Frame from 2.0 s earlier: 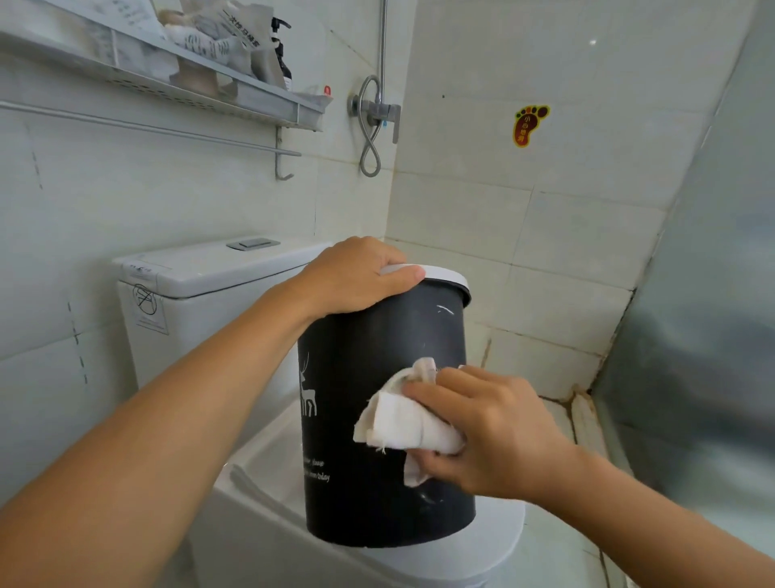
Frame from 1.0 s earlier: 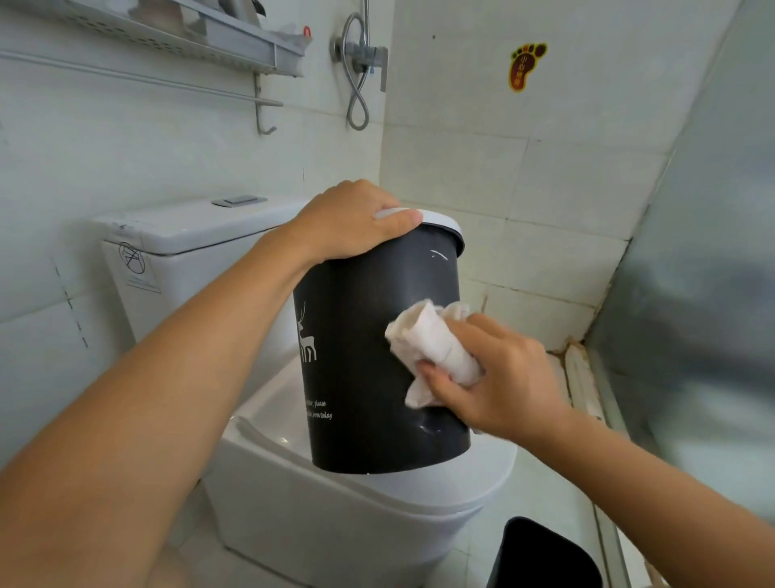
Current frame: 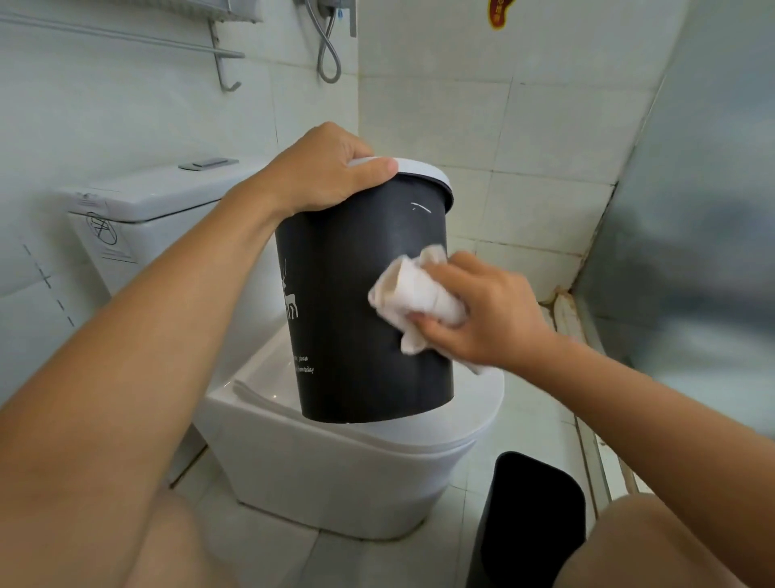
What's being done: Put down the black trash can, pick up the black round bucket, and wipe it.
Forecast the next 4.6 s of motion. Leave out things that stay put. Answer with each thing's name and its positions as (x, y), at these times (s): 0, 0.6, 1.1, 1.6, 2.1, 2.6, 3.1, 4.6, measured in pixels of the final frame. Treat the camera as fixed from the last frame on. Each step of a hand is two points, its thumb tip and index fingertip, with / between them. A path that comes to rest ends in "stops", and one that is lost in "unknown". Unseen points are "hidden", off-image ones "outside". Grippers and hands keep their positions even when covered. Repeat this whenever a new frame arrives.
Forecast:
black round bucket with white rim: (366, 291) (364, 293) (361, 290) (368, 300) (368, 303) (365, 301) (368, 302) (389, 299)
small white towel: (414, 298) (410, 300) (414, 389) (408, 233) (408, 231) (434, 222) (402, 223) (479, 216)
right hand: (415, 311)/(420, 275) (412, 314)/(412, 276) (423, 409)/(410, 366) (402, 248)/(418, 239) (402, 237)/(419, 230) (426, 216)/(442, 229) (397, 232)/(406, 216) (469, 207)/(481, 218)

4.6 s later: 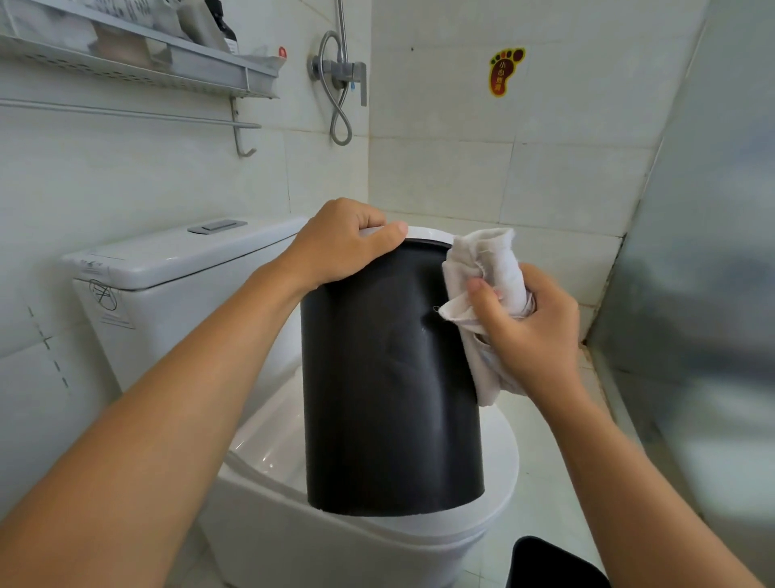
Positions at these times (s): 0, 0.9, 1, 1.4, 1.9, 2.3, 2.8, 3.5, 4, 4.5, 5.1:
black round bucket with white rim: (390, 373) (387, 382) (385, 377) (382, 373) (376, 367) (377, 375) (369, 391) (360, 388) (358, 389) (348, 385) (333, 391)
small white towel: (484, 291) (432, 313) (429, 311) (394, 426) (378, 449) (431, 296) (363, 367) (396, 305) (438, 292) (437, 319) (418, 353)
left hand: (402, 227)/(355, 241) (397, 232)/(356, 248) (396, 230)/(354, 249) (397, 230)/(355, 247) (374, 231)/(334, 243) (362, 233)/(326, 255) (419, 235)/(372, 250) (403, 230)/(354, 249) (396, 227)/(348, 248) (378, 243)/(346, 266) (386, 243)/(366, 260)
right hand: (473, 281)/(486, 292) (420, 322)/(444, 273) (416, 323)/(438, 278) (393, 444)/(402, 383) (393, 466)/(380, 409) (420, 299)/(439, 262) (361, 383)/(379, 335) (388, 312)/(407, 278) (426, 292)/(449, 280) (425, 319)/(439, 302) (405, 363)/(423, 326)

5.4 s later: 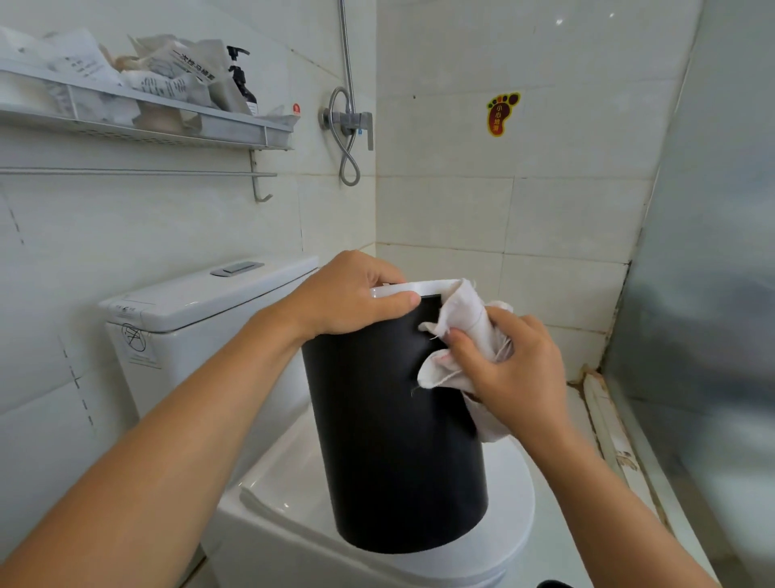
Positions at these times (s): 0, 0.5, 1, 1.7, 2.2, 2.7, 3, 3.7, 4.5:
black round bucket with white rim: (395, 416) (398, 416) (390, 401) (364, 433) outside outside outside outside outside
small white towel: (464, 342) (475, 335) (411, 461) (482, 434) outside outside outside outside outside
left hand: (414, 295)/(402, 309) (425, 298)/(403, 314) (412, 288)/(407, 300) (392, 306)/(372, 319) (381, 468)/(360, 453) outside outside outside outside
right hand: (450, 336)/(469, 318) (464, 333)/(478, 318) (414, 476)/(410, 426) (469, 435)/(489, 399) outside/(502, 569) outside outside outside outside

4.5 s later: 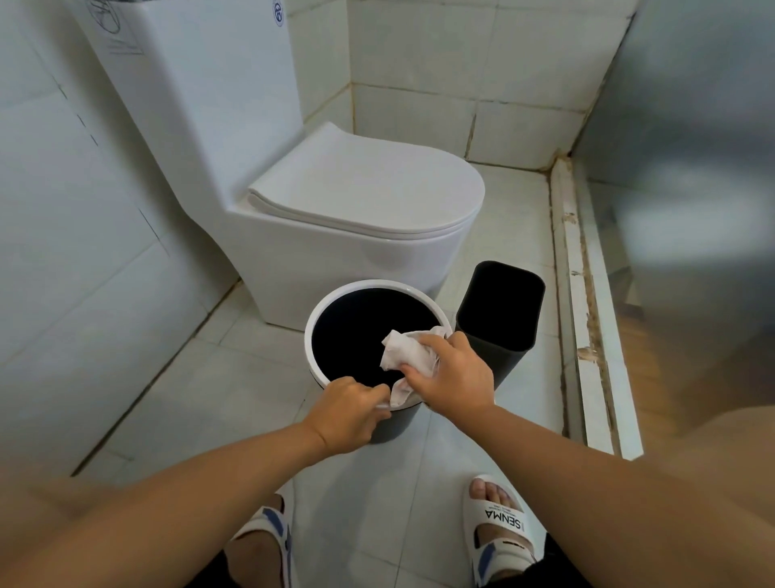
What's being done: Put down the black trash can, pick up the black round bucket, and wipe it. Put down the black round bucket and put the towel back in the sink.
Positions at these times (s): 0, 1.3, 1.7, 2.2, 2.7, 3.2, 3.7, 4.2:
black round bucket with white rim: (377, 358) (350, 322) stops
small white towel: (412, 358) (399, 194) (379, 149) outside hidden hidden hidden hidden
left hand: (383, 410)/(374, 408) (384, 177)/(367, 197) (361, 145)/(358, 148) outside unknown
right hand: (402, 365)/(418, 334) (394, 218)/(401, 183) (373, 166)/(383, 146) outside unknown

